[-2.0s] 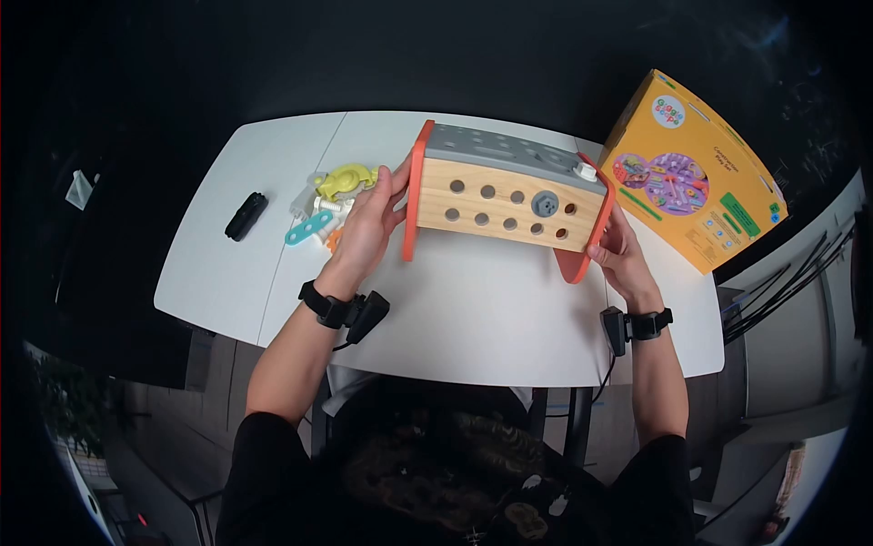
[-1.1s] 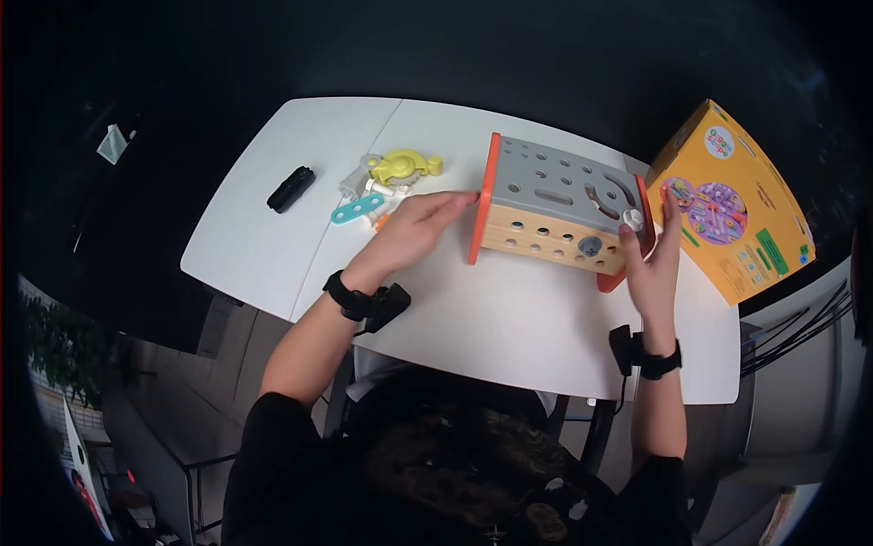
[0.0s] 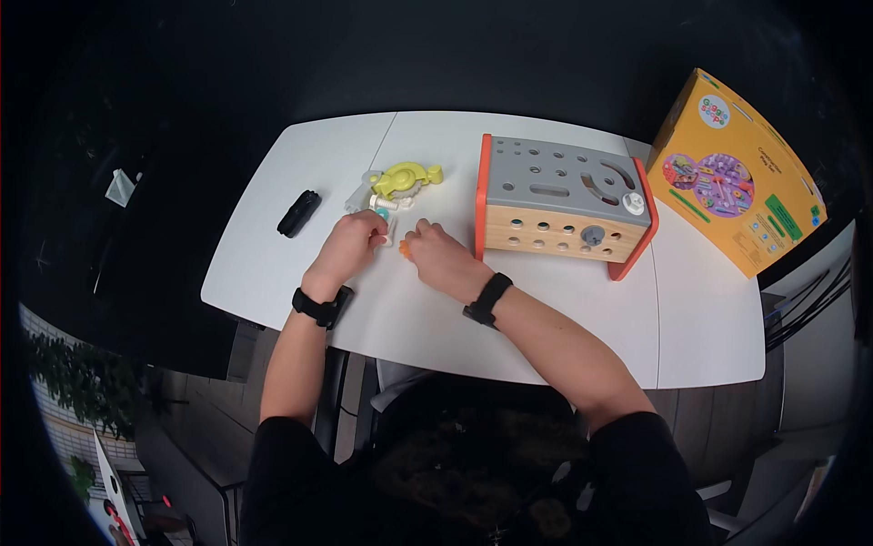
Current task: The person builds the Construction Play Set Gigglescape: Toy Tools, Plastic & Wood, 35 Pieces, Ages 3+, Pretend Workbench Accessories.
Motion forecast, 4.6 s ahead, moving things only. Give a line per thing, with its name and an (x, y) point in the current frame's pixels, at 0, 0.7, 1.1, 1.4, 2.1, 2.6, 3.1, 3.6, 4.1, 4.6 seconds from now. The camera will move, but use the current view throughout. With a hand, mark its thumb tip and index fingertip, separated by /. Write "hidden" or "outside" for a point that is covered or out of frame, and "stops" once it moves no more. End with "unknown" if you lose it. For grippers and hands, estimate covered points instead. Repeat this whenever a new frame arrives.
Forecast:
orange toy gear: (406, 248) (396, 226) (421, 240) (471, 262) (545, 256) (553, 238) (555, 237) (545, 234) stops
white toy bolt: (386, 238) (395, 248) (426, 239) (475, 258) (555, 253) (558, 245) (556, 241) (576, 271) stops
lime green toy circular saw: (401, 180) (401, 180) (401, 180) (401, 180) (401, 180) (401, 180) (401, 180) (401, 180) (400, 180) (404, 142)
left hand: (378, 238)/(381, 229) (384, 256)/(380, 246) (411, 238)/(402, 214) (458, 271)/(458, 245) (530, 265)/(530, 244) (554, 262)/(566, 193) (553, 248)/(561, 195) (534, 211)/(537, 178) (364, 191)/(363, 168) (371, 158)/(365, 130)
right hand: (414, 254)/(413, 246) (413, 233)/(413, 208) (436, 241)/(439, 200) (488, 262)/(489, 234) (546, 269)/(553, 246) (549, 250)/(557, 231) (558, 252)/(555, 228) (594, 245)/(591, 230) (626, 200)/(625, 185) (626, 203)/(620, 191)

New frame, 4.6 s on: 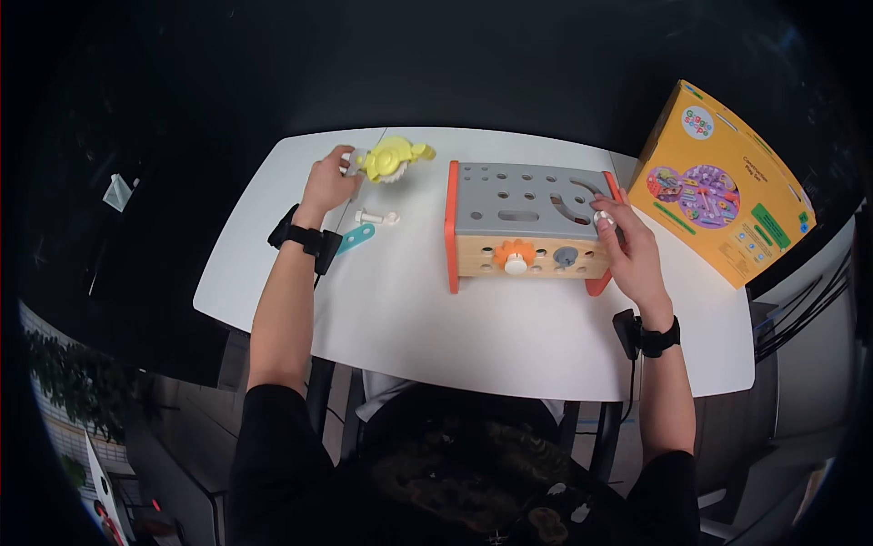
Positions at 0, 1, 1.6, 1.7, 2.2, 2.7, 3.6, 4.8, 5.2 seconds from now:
wooden toy workbench: (529, 224) (522, 239) (531, 239) (538, 239) (550, 238) (550, 240) (558, 243) (536, 227) (526, 240)
lime green toy circular saw: (389, 158) (468, 160) (458, 160) stops
white toy bolt: (368, 217) (368, 217) (366, 215) (366, 215) (364, 214) (429, 226) (459, 227) hidden (431, 256)
left hand: (357, 173)/(352, 146) (445, 175)/(445, 125) (388, 184)/(393, 171) (373, 195)/(380, 183) (356, 212)/(366, 207) (439, 228)/(442, 216) (476, 280)/(475, 241) (454, 263)/(439, 179) (445, 233)/(439, 205)
right hand: (603, 217)/(597, 205) (596, 224)/(588, 211) (609, 219)/(599, 205) (613, 217)/(604, 203) (635, 205)/(624, 190) (636, 205)/(624, 189) (646, 216)/(649, 192) (624, 235)/(620, 207) (617, 226)/(615, 198)

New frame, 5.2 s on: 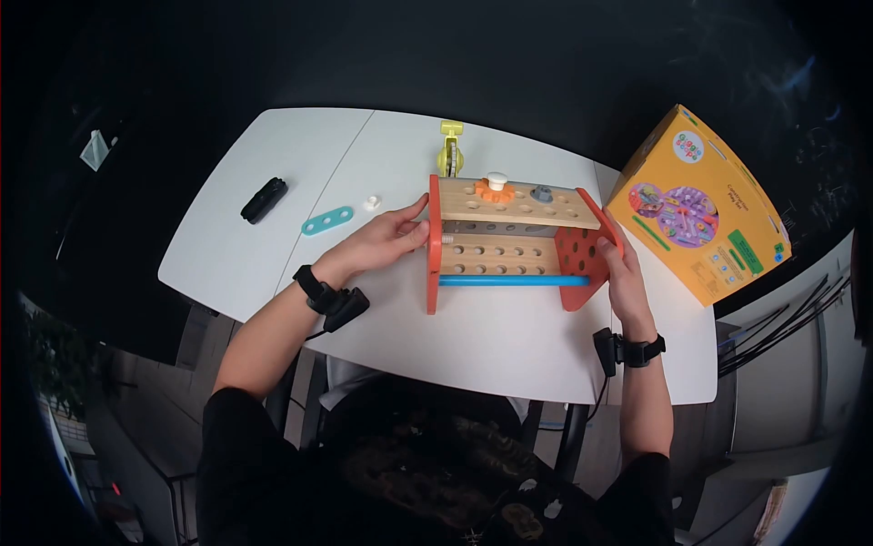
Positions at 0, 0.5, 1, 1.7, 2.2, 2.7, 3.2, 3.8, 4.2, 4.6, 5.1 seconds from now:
white toy nut: (371, 203) (382, 198) (394, 193) (473, 213) (467, 254) (458, 239) (453, 241) (449, 240) stops
left hand: (431, 222)/(425, 194) (376, 200)/(380, 185) (389, 192)/(402, 182) (469, 231)/(466, 204) (413, 209)/(419, 197) (414, 239)/(419, 227) (416, 235)/(424, 225) (416, 238)/(417, 232) stops
right hand: (602, 234)/(602, 208) (593, 246)/(603, 205) (527, 277)/(518, 255) (479, 229)/(473, 189) (470, 265)/(471, 248) (460, 246)/(465, 233) (460, 247)/(459, 230) (457, 244)/(453, 232) (460, 244)/(455, 232) (459, 238)/(457, 229) (462, 244)/(456, 239)

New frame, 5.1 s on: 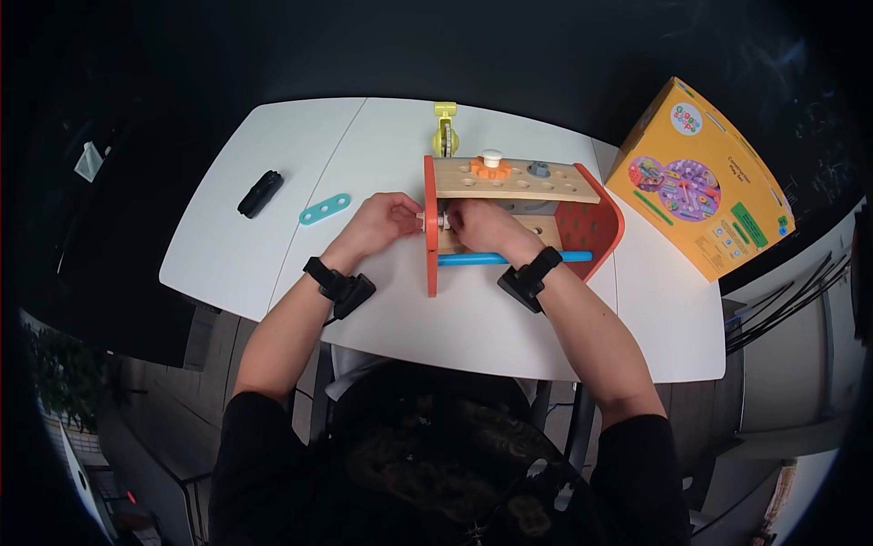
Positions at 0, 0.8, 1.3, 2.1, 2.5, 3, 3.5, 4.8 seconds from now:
right hand: (461, 224)/(456, 219) (456, 224)/(455, 216) (459, 224)/(453, 221) (454, 223)/(453, 216) (462, 225)/(450, 213) (453, 222)/(448, 211) (457, 223)/(451, 219) (449, 222)/(442, 208)

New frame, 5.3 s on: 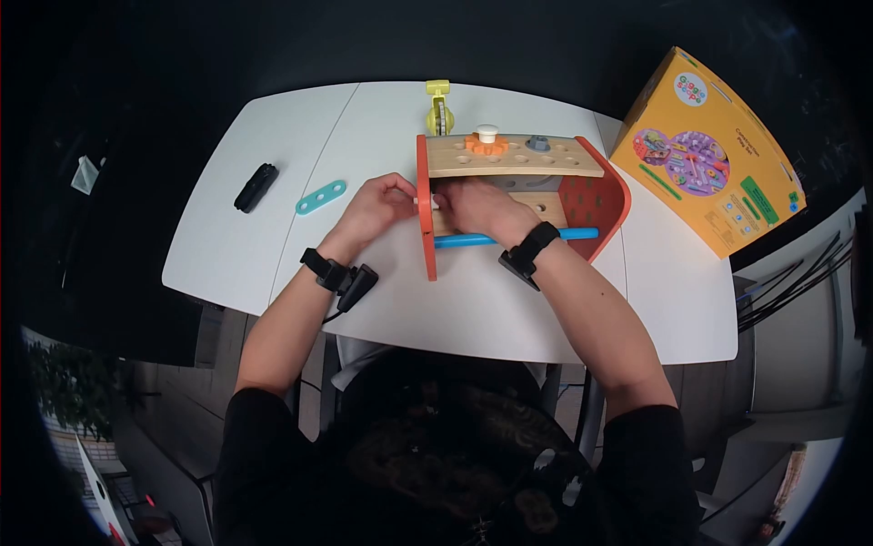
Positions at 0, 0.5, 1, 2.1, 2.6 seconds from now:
wooden toy workbench: (514, 198) (514, 198) (514, 198) (506, 175) (494, 176)
left hand: (416, 203)/(416, 196) (412, 199)/(418, 198) (412, 194)/(418, 197) (409, 130)/(423, 147) (393, 182)/(403, 141)
right hand: (445, 200)/(447, 198) (448, 203)/(437, 185) (445, 197)/(443, 188) (617, 159)/(592, 157) (591, 216)/(587, 172)

